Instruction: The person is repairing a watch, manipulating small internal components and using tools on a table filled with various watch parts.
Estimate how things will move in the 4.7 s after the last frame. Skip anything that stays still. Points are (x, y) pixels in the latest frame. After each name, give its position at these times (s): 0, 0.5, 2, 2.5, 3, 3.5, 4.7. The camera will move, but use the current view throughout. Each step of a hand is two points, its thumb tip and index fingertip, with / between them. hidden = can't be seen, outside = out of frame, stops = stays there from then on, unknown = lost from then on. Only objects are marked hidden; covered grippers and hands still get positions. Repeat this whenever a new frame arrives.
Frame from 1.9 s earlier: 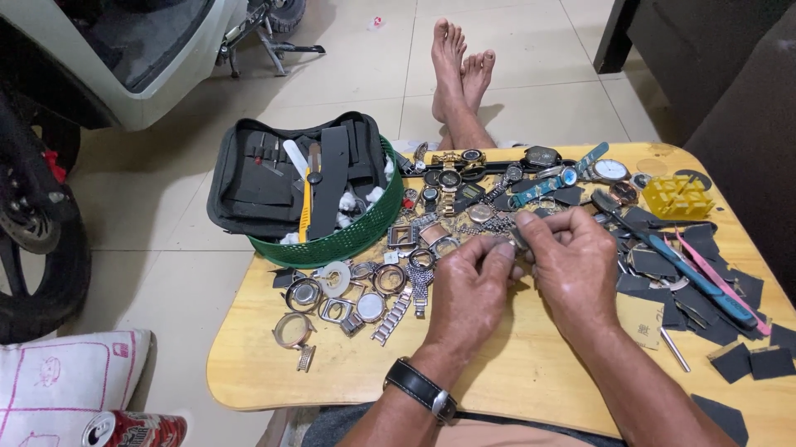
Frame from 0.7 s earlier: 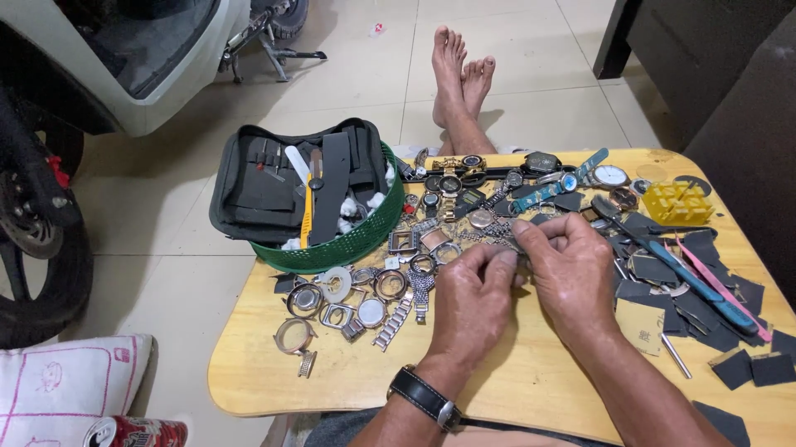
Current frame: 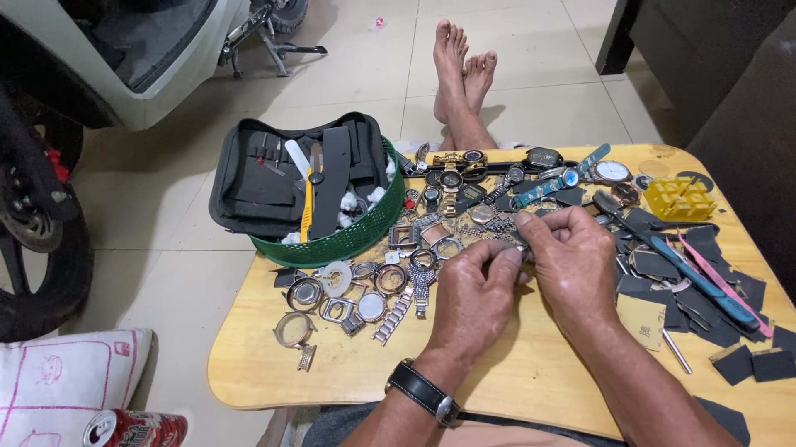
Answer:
right hand: (526, 217)/(536, 226) (522, 221)/(530, 230) (525, 231)/(532, 227) (523, 223)/(533, 219) (526, 217)/(533, 217) (525, 221)/(525, 216) (519, 224)/(516, 229)

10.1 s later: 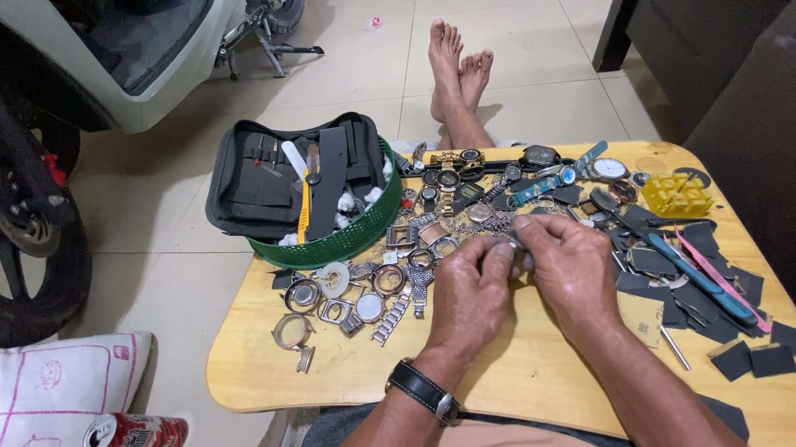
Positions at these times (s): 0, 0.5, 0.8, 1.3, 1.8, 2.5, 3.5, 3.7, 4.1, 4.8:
small silver metal watch case: (514, 247) (519, 248) (520, 249) (520, 251) (520, 249) (507, 262) (512, 251) stops
right hand: (522, 224)/(518, 223) (522, 219)/(518, 215) (530, 218)/(523, 217) (519, 223)/(514, 219) (547, 216)/(536, 227) (519, 232)/(515, 220) (519, 234)/(518, 220) (522, 231)/(520, 220) (525, 232)/(521, 223) (525, 229)/(526, 221)

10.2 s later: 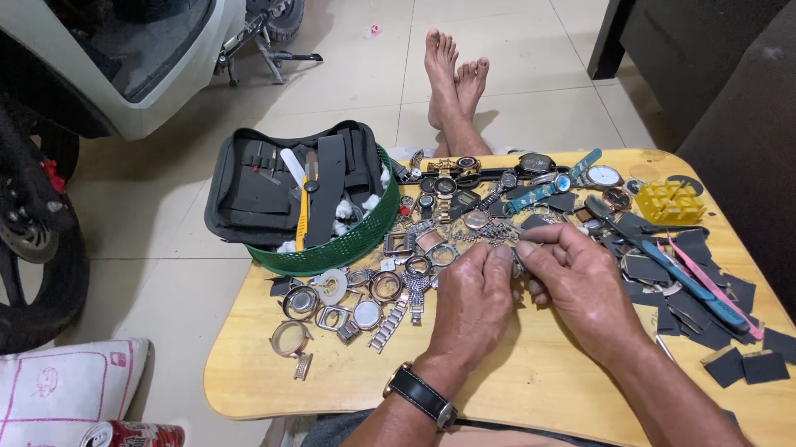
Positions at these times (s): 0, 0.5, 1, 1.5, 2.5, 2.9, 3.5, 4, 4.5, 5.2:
small dark sandpaper piece: (520, 257) (520, 256) (524, 252) (522, 251) (525, 246) (519, 254) (531, 229) (525, 245) (519, 253) (522, 251)
left hand: (498, 249)/(513, 275) (506, 254)/(510, 281) (516, 260)/(515, 285) (510, 254)/(509, 282) (515, 258)/(522, 276) (504, 253)/(521, 269) (509, 256)/(520, 276) (515, 259)/(529, 268) (501, 253)/(516, 262) (511, 257)/(522, 270)
right hand: (524, 250)/(527, 241) (525, 251)/(525, 247) (526, 247)/(526, 242) (532, 248)/(530, 241) (532, 241)/(535, 232) (523, 242)/(527, 236) (543, 232)/(544, 227) (529, 235)/(533, 229) stops

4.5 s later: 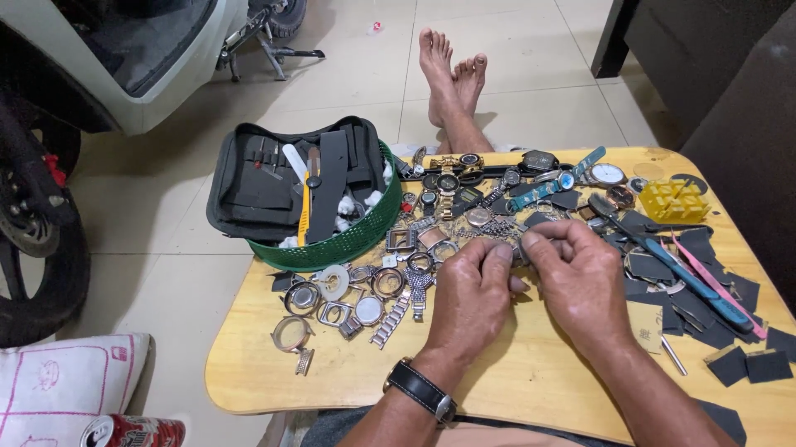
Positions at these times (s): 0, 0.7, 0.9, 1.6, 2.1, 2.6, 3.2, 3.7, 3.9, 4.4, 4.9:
small dark sandpaper piece: (522, 250) (525, 248) (522, 252) (521, 249) (521, 249) (525, 244) (520, 252) (522, 252) (519, 251) (521, 252) (531, 234)
right hand: (531, 238)/(534, 230) (533, 235)/(533, 229) (534, 241)/(535, 233) (527, 241)/(528, 236) (530, 241)/(526, 238) (533, 236)/(529, 235) (528, 240)/(526, 237) (531, 243)/(527, 239) (530, 242)/(527, 238) (530, 237)/(530, 232) (543, 220)/(548, 217)

